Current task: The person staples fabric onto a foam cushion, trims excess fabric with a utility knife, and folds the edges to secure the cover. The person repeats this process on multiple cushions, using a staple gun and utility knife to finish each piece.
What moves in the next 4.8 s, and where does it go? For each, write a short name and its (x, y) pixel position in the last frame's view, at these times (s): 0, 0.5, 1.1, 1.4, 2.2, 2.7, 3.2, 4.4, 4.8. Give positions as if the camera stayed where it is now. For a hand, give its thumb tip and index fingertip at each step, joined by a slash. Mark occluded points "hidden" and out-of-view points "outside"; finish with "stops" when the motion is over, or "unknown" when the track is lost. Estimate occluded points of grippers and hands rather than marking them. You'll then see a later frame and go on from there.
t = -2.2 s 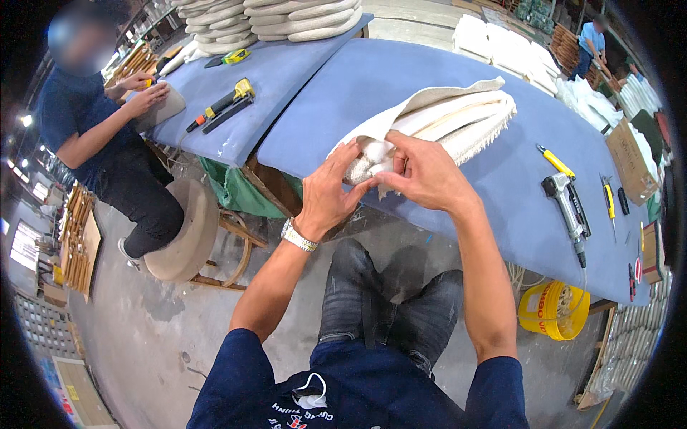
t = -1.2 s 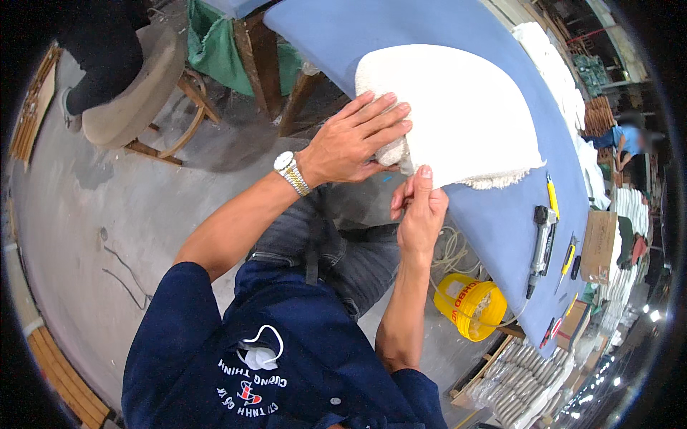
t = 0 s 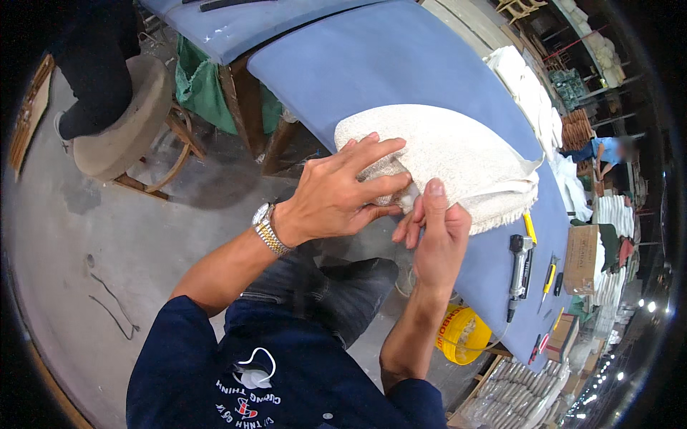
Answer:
cream fabric-covered cushion: (442, 163) (439, 169) (440, 165) (448, 160) (467, 103) (465, 144) (446, 154) (441, 152) (434, 147)
silver pneumatic staple gun: (520, 268) (520, 268) (520, 268) (520, 268) (520, 268) (520, 268) (519, 263) (432, 251) (439, 260)
left hand: (388, 207)/(403, 175) (379, 210)/(382, 175) (386, 205)/(395, 154) (388, 201)/(411, 155) (389, 114)/(379, 79) (401, 150)/(390, 105) (402, 180)/(408, 128) (391, 186)/(408, 135) (392, 196)/(410, 142)
right hand: (437, 179)/(410, 218) (409, 194)/(384, 234) (432, 197)/(399, 220) (436, 188)/(403, 207) (411, 102)/(379, 117) (412, 158)/(382, 159) (510, 279)/(525, 272) (395, 259)/(404, 244) (404, 263)/(407, 244)

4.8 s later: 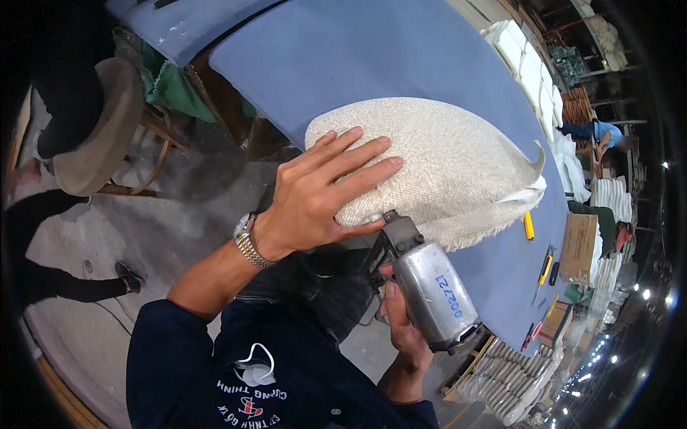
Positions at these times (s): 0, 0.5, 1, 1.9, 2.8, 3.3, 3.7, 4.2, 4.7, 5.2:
cream fabric-covered cushion: (426, 167) (428, 170) (421, 180) (414, 168) (454, 209) (455, 212) (452, 224) (447, 223) (456, 230) (445, 222)
silver pneumatic staple gun: (426, 284) (411, 289) (487, 304) (515, 272) stops
left hand: (377, 220)/(398, 165) (366, 217)/(398, 169) (334, 213)/(373, 183) (315, 184)/(341, 152) (406, 269)/(469, 245) (403, 254)/(462, 246) (409, 283)/(460, 264) (397, 248)/(446, 271) (402, 249)/(445, 263) (408, 250)/(434, 278)
right hand: (390, 285)/(393, 268) (368, 291)/(382, 269) (470, 305)/(487, 297) (502, 179)/(499, 171) (451, 263)/(434, 273) (449, 271)/(440, 271) (437, 284)/(431, 281) (428, 282)/(419, 278) (431, 286)/(425, 287) (424, 284)/(411, 281)

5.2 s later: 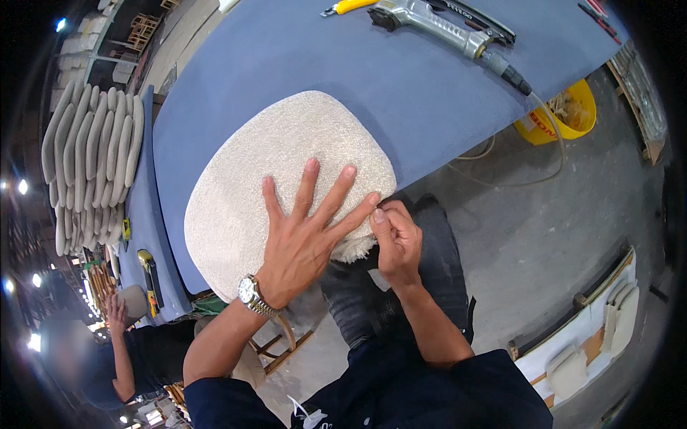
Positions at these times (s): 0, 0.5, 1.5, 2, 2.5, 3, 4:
cream fabric-covered cushion: (286, 182) (275, 186) (216, 221) (210, 222) (220, 180) (227, 164) (245, 190)
left hand: (321, 224)/(372, 197) (297, 235)/(316, 194) (215, 206)/(226, 146) (238, 109)/(269, 98) (239, 122)/(270, 110) (250, 124)/(264, 103) (295, 143)/(270, 108)
right hand: (375, 213)/(370, 225) (372, 196)/(372, 217) (252, 96)/(267, 123) (237, 138)/(269, 128) (261, 156)/(274, 157) (243, 120)/(265, 147) (340, 134)/(337, 131)

